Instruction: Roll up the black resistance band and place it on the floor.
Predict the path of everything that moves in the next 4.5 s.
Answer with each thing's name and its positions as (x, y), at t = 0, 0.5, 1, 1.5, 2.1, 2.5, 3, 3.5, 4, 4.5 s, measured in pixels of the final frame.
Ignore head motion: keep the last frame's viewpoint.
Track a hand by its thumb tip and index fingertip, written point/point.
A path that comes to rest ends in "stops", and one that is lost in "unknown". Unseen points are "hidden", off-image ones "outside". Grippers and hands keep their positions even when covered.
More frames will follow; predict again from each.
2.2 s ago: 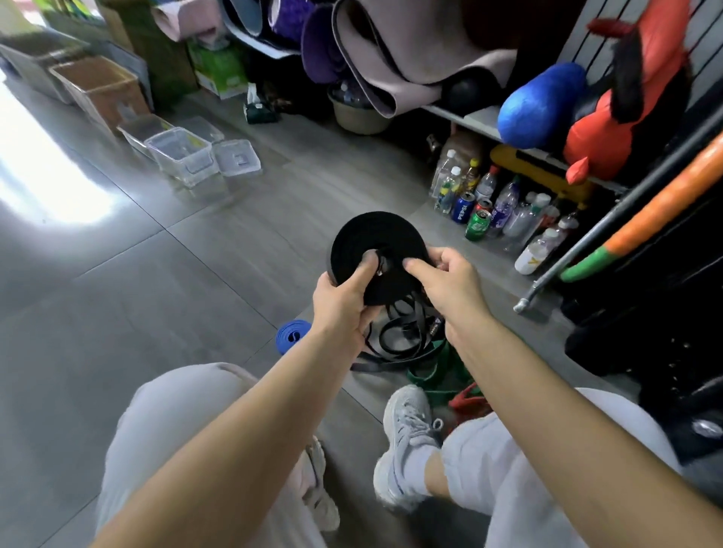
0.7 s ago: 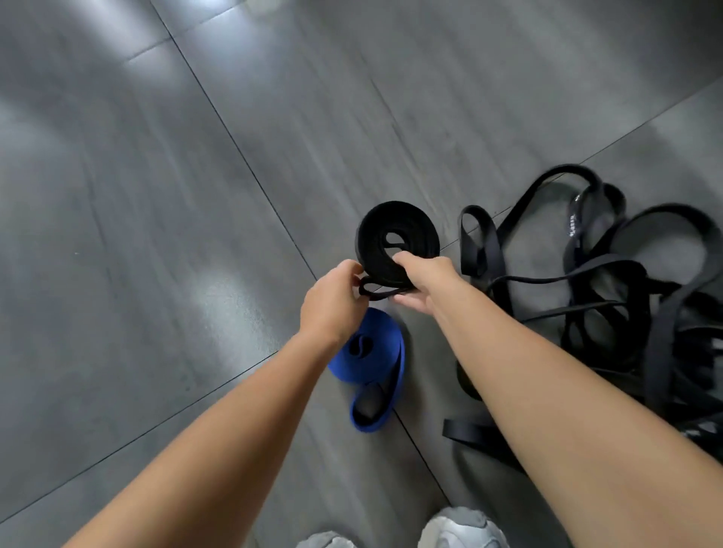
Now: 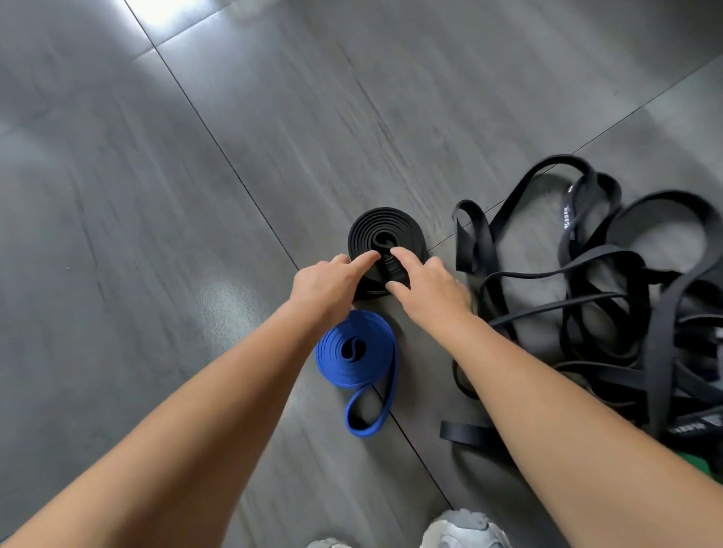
black resistance band: (386, 244) (380, 262) (384, 270) stops
black resistance band: (587, 299) (587, 299) (564, 336) (586, 372) hidden hidden outside outside outside outside
left hand: (346, 288)/(376, 243) (330, 297)/(369, 256) (408, 332)/(422, 271) outside unknown
right hand: (389, 280)/(396, 244) (385, 321)/(382, 284) (543, 383)/(541, 345) outside unknown

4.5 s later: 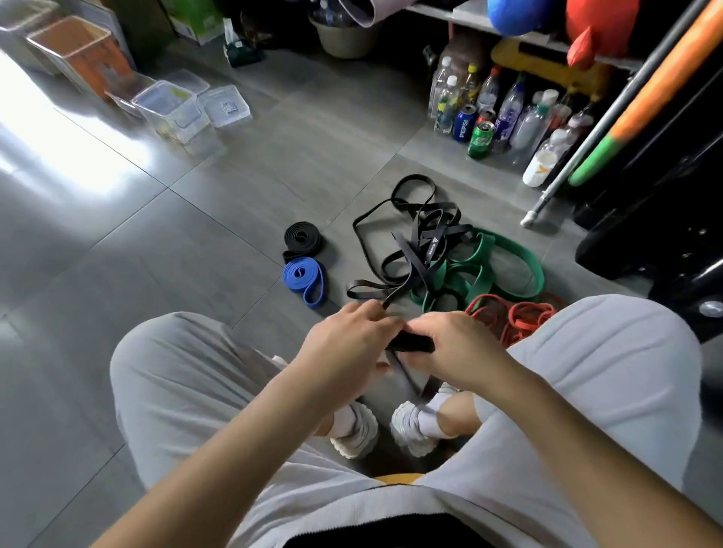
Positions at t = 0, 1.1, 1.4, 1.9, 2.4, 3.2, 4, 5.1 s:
black resistance band: (409, 342) (406, 343) (410, 322) (400, 318) (403, 288) (410, 302) (403, 311) (387, 276)
left hand: (397, 353)/(414, 314) (406, 358)/(405, 330) (406, 340)/(401, 322) (402, 334)/(402, 305) (389, 295)/(389, 279) (404, 311)/(405, 290) (412, 332)/(412, 287) (381, 287)/(391, 265)
right hand: (403, 352)/(398, 340) (411, 356)/(408, 322) (424, 342)/(416, 313) (392, 334)/(387, 316) (403, 318)/(401, 290) (406, 322)/(400, 297) (401, 325)/(391, 302) (402, 290)/(391, 271)

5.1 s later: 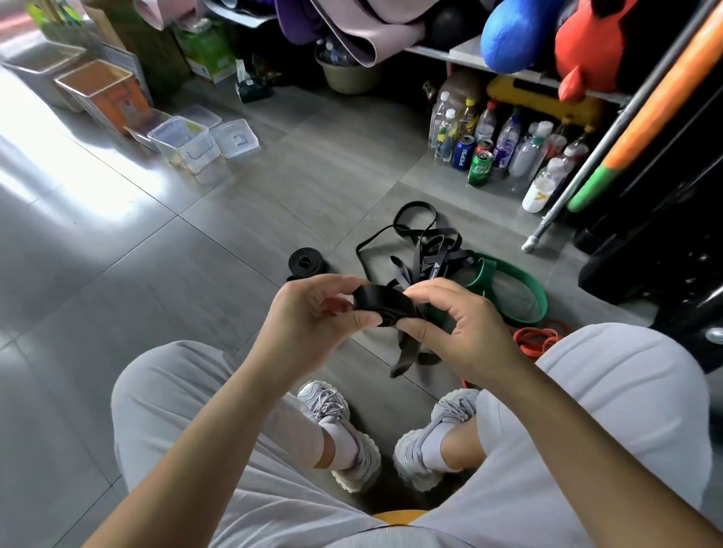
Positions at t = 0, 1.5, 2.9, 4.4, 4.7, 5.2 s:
black resistance band: (384, 305) (402, 325) (378, 184) (380, 230) (388, 236) (400, 266)
left hand: (379, 315)/(387, 295) (387, 331)/(417, 292) (373, 185)/(379, 134) (377, 237)/(392, 208) (390, 248)/(391, 215) (395, 272)/(409, 225)
right hand: (399, 318)/(389, 300) (399, 337)/(388, 317) (443, 271)/(442, 263) (402, 248)/(394, 217) (406, 247)/(404, 224) (405, 281)/(396, 259)

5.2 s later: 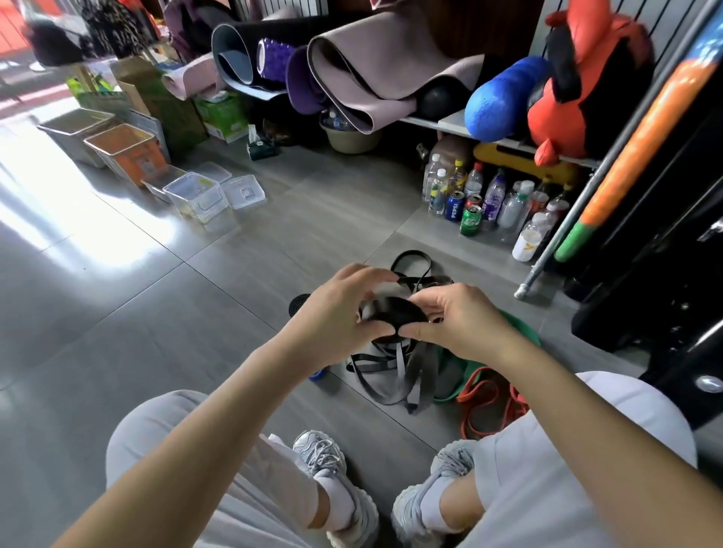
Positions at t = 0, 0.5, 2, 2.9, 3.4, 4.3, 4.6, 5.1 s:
black resistance band: (393, 316) (389, 306) (380, 316) (374, 330) (367, 323) (364, 310) (367, 311) (370, 316)
left hand: (388, 322)/(400, 280) (377, 313)/(386, 284) (367, 319)/(377, 283) (364, 334)/(372, 296) (354, 322)/(368, 279) (355, 315)/(370, 278) (353, 314)/(372, 278) (360, 322)/(364, 287)
right hand: (398, 331)/(389, 310) (401, 328)/(399, 295) (396, 332)/(387, 309) (390, 341)/(381, 322) (396, 345)/(386, 316) (394, 325)/(386, 306) (399, 324)/(387, 301) (390, 333)/(383, 308)

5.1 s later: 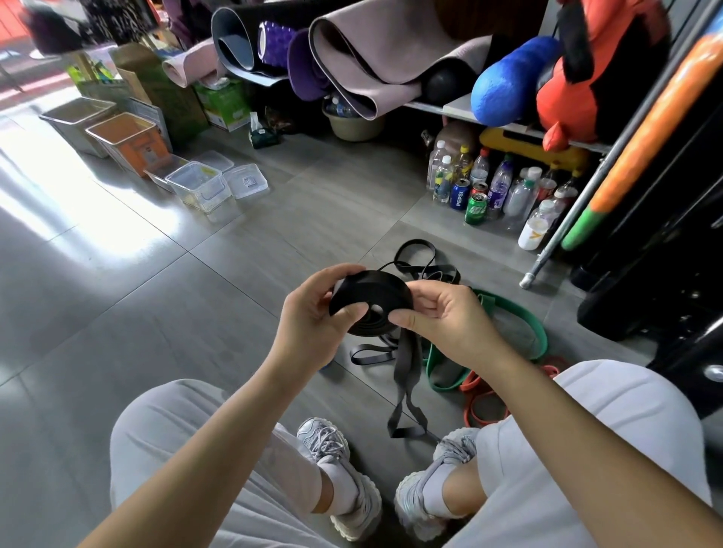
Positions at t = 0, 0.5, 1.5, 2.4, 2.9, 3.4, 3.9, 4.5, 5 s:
black resistance band: (372, 303) (387, 328) (390, 322) (294, 212) (243, 245) (270, 261) (367, 306) (378, 321) (377, 312)
left hand: (362, 309)/(366, 273) (374, 318)/(404, 282) (379, 337)/(402, 265) (276, 206)/(284, 156) (232, 240)/(235, 204) (262, 254)/(270, 220) (360, 299)/(378, 263) (375, 315)/(378, 295) (360, 294)/(367, 289)
right hand: (392, 320)/(385, 295) (390, 330)/(382, 304) (395, 332)/(387, 309) (427, 422)/(429, 410) (454, 353)/(487, 360) (458, 368)/(478, 371) (379, 314)/(379, 295) (386, 329)/(381, 305) (395, 322)/(394, 294)

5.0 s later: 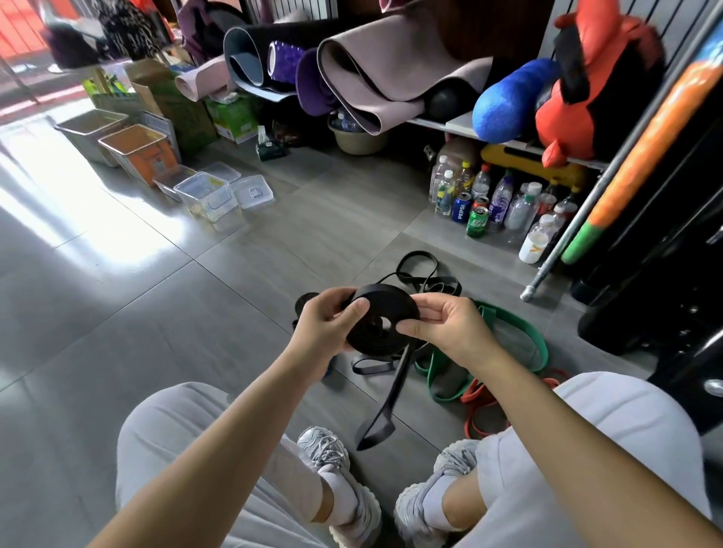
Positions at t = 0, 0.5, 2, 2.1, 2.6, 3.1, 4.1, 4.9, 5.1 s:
black resistance band: (381, 320) (380, 354) (417, 308) (410, 299) (388, 289) (403, 334) (402, 351) (391, 314) (397, 337)
left hand: (365, 302)/(371, 297) (385, 362)/(374, 340) (414, 304)/(423, 267) (407, 295)/(415, 262) (385, 282)/(380, 255) (400, 327)/(416, 286) (400, 350)/(417, 308) (388, 309)/(378, 283) (399, 341)/(403, 291)
right hand: (397, 330)/(397, 302) (386, 357)/(382, 333) (427, 316)/(425, 296) (420, 310)/(420, 288) (409, 300)/(404, 281) (408, 329)/(401, 309) (410, 351)/(403, 338) (417, 316)/(409, 301) (415, 337)/(405, 319)

